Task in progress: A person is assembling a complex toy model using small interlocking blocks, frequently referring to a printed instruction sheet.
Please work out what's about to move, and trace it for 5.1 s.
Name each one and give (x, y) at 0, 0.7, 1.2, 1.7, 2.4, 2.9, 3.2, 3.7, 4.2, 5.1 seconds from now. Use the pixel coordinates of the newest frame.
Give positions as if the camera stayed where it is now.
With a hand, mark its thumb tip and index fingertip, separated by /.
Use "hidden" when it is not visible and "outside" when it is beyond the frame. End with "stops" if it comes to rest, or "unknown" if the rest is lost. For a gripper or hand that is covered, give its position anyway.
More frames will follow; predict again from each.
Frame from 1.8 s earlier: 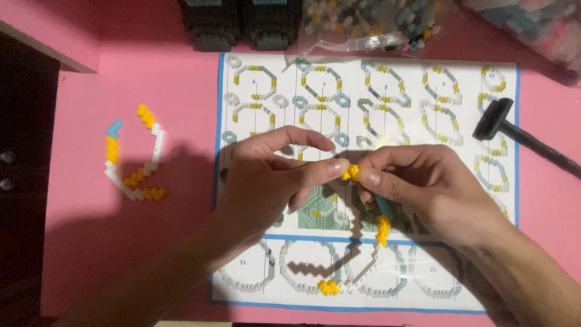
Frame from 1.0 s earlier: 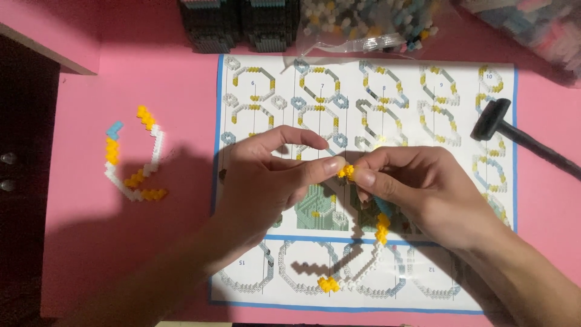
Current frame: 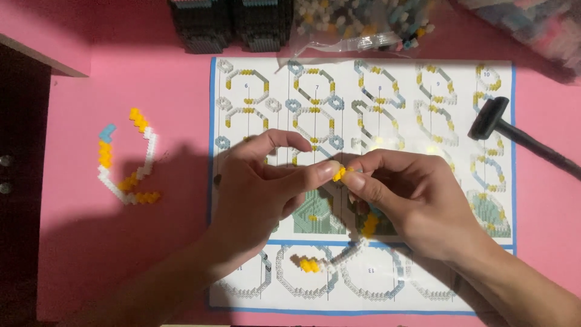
curved yellow, white and long blue block strip: (369, 223) (371, 232) (376, 236) (365, 223) (365, 226) (373, 229) (359, 197) (364, 207) (358, 168) (376, 139)
left hand: (329, 166)/(308, 161) (336, 166)/(324, 150) (345, 189)/(341, 180) (339, 174)/(314, 187) (343, 184)/(351, 178) (343, 185)/(345, 173) (309, 159)/(289, 182) (311, 152)/(304, 174) (297, 131)/(268, 174) (285, 134)/(287, 155)
right hand: (349, 179)/(342, 189) (350, 183)/(341, 179) (351, 192)/(341, 187) (353, 199)/(352, 216) (352, 197)/(341, 207) (353, 195)/(342, 206) (355, 199)/(350, 220) (355, 190)/(344, 215) (353, 187)/(349, 208) (413, 130)/(409, 130)

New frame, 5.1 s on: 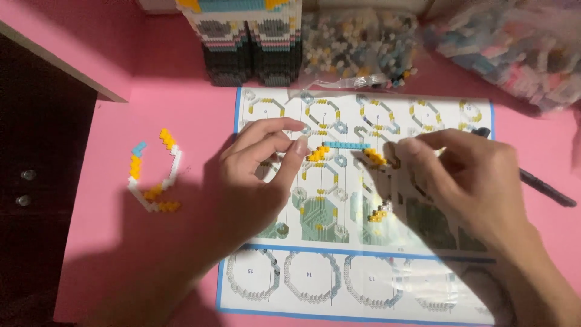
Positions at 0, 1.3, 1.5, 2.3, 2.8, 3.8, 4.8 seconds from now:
curved yellow, white and long blue block strip: (375, 157) (393, 178) (390, 181) (398, 181) stops
left hand: (301, 147)/(300, 165) (311, 224)/(309, 135) (313, 224)/(307, 135) (304, 179)/(295, 130) (306, 183)/(296, 122) (305, 188)/(295, 128) (313, 217)/(296, 125)
right hand: (406, 150)/(404, 151) (409, 187)/(394, 155) (412, 180)/(406, 174) (370, 200)/(360, 140) (351, 216)/(335, 141) (348, 214)/(339, 142) (352, 219)/(347, 136)

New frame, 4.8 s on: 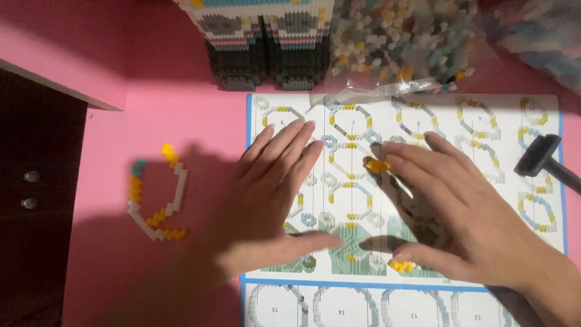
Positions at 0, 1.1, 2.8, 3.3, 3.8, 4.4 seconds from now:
left hand: (343, 247)/(321, 145) (339, 264)/(324, 149) (349, 255)/(339, 143) (355, 252)/(340, 142) (352, 296)/(394, 238) (358, 249)/(361, 235)
right hand: (393, 258)/(386, 158) outside unknown

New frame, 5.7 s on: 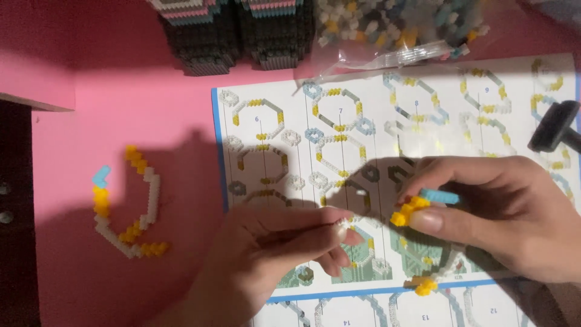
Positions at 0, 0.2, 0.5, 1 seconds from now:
left hand: (338, 238)/(349, 218) (338, 237)/(353, 214) (341, 239)/(345, 216) (284, 216)/(284, 193)
right hand: (420, 220)/(400, 204) (407, 222)/(391, 211) (406, 215)/(393, 217) (410, 237)/(398, 227)

